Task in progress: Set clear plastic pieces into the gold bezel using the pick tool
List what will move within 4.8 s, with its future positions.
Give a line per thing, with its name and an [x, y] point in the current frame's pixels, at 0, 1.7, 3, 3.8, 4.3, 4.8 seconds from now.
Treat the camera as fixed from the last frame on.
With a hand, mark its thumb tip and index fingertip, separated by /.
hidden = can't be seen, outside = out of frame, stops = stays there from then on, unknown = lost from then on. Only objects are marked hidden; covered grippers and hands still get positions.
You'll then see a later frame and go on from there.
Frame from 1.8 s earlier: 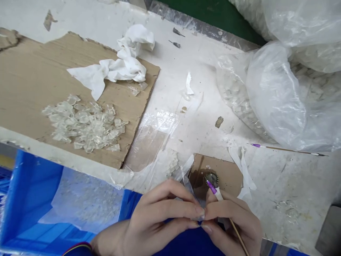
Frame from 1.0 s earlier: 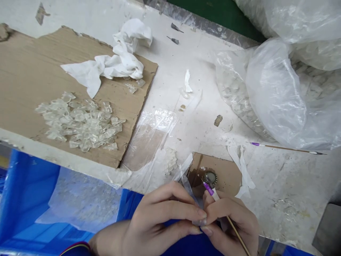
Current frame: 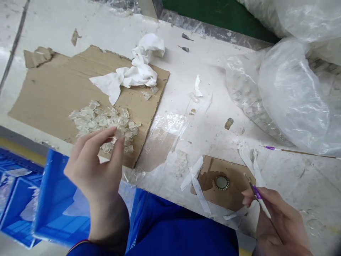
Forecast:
purple-tipped wooden pick tool: [270, 218] [267, 240] [279, 235] [270, 239] [259, 227] [285, 247]
right hand: [292, 240]/[254, 191] [236, 217]/[228, 215] [254, 216]/[247, 219] [237, 225]/[239, 230] [230, 195]/[230, 200] [261, 233]/[253, 234]

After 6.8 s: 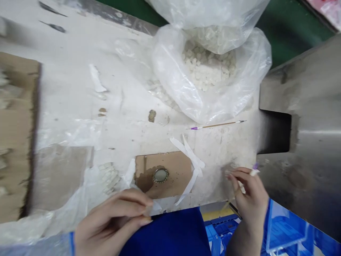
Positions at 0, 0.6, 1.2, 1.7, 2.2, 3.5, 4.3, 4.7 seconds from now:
purple-tipped wooden pick tool: [253, 178] [189, 215] [191, 208] [188, 204] [179, 204] [171, 234] [161, 236] [177, 221]
clear plastic piece: hidden [156, 242] [156, 236] [136, 220] [124, 197] [135, 219] [137, 222] [134, 220]
clear plastic piece: [228, 173] [166, 243] [164, 230] hidden hidden hidden hidden hidden
right hand: [229, 176]/[228, 179] [165, 255]/[189, 233] [164, 232]/[184, 239] [180, 223]/[168, 201] [163, 185]/[163, 193] [157, 231]/[160, 228] [152, 227]/[145, 241] [166, 223]/[163, 215]

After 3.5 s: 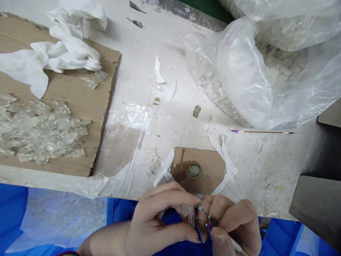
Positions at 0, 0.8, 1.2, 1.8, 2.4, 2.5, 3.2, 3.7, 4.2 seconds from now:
purple-tipped wooden pick tool: [234, 245] [228, 245] [244, 235] [226, 226] [227, 216] [227, 216] [229, 216] [228, 220] [230, 226]
clear plastic piece: [189, 214] [190, 217] [189, 215] [193, 221] [194, 218] [193, 219] [194, 222] [197, 227] [199, 233]
left hand: [206, 241]/[205, 208] [205, 239]/[202, 209] [203, 238]/[209, 203] [202, 243]/[209, 210] [208, 236]/[206, 213] [208, 240]/[206, 219] [201, 240]/[209, 219] [194, 231]/[211, 224] [197, 228]/[206, 233]
right hand: [215, 235]/[221, 234] [211, 230]/[212, 243] [222, 229]/[229, 223] [204, 219]/[191, 219] [189, 213]/[195, 224] [188, 215]/[195, 225] [190, 215]/[205, 229] [189, 213]/[200, 231] [193, 223]/[198, 232]

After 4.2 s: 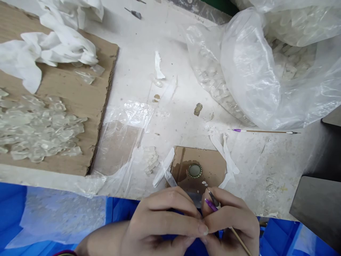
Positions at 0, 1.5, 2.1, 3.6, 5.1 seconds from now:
purple-tipped wooden pick tool: [232, 230] [231, 226] [228, 220] [231, 228] outside
clear plastic piece: [200, 237] [203, 233] [192, 223] [203, 243] outside
left hand: [198, 233]/[208, 237] [198, 237]/[215, 235] [200, 247]/[211, 212] [201, 246]/[232, 224] outside
right hand: [193, 225]/[199, 235] [195, 232]/[198, 233] [194, 226]/[196, 229] [201, 239]/[200, 241] outside

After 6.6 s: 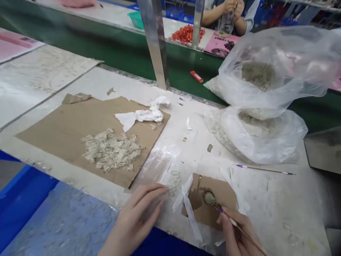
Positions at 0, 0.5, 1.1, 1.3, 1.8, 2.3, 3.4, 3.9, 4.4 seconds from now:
purple-tipped wooden pick tool: [240, 228] [237, 233] [245, 227] [246, 230] [244, 240] [240, 236] [239, 240] [238, 231] [234, 230]
clear plastic piece: hidden [169, 194] [190, 228] [192, 231] [195, 235] [194, 236] [187, 228] [189, 230] [192, 232]
left hand: [157, 199]/[167, 194] [166, 196]/[167, 198] [193, 226]/[192, 232] [195, 230]/[198, 234] [199, 237]/[198, 239] [196, 240]/[194, 248] [187, 226]/[183, 227] [190, 229]/[186, 228] [192, 231]/[188, 229]
right hand: [223, 214]/[218, 211] [217, 211]/[210, 208] [223, 208]/[219, 211] [226, 211]/[222, 220] [225, 232]/[217, 241] [218, 227]/[213, 238] [212, 217]/[213, 221] [222, 227]/[211, 236] [215, 224]/[209, 237]

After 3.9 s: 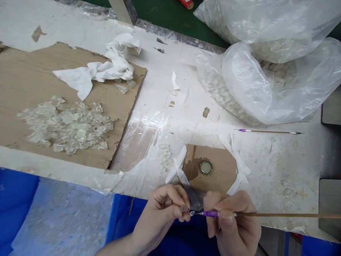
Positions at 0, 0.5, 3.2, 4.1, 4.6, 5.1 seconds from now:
purple-tipped wooden pick tool: [250, 214] [243, 211] outside outside [270, 255] [269, 242]
clear plastic piece: [184, 210] [188, 211] outside outside outside [197, 244]
left hand: [185, 210]/[181, 206] [188, 211]/[182, 208] outside unknown
right hand: [227, 209]/[213, 220] [218, 205]/[209, 219] outside outside/[227, 255] outside outside/[244, 220]

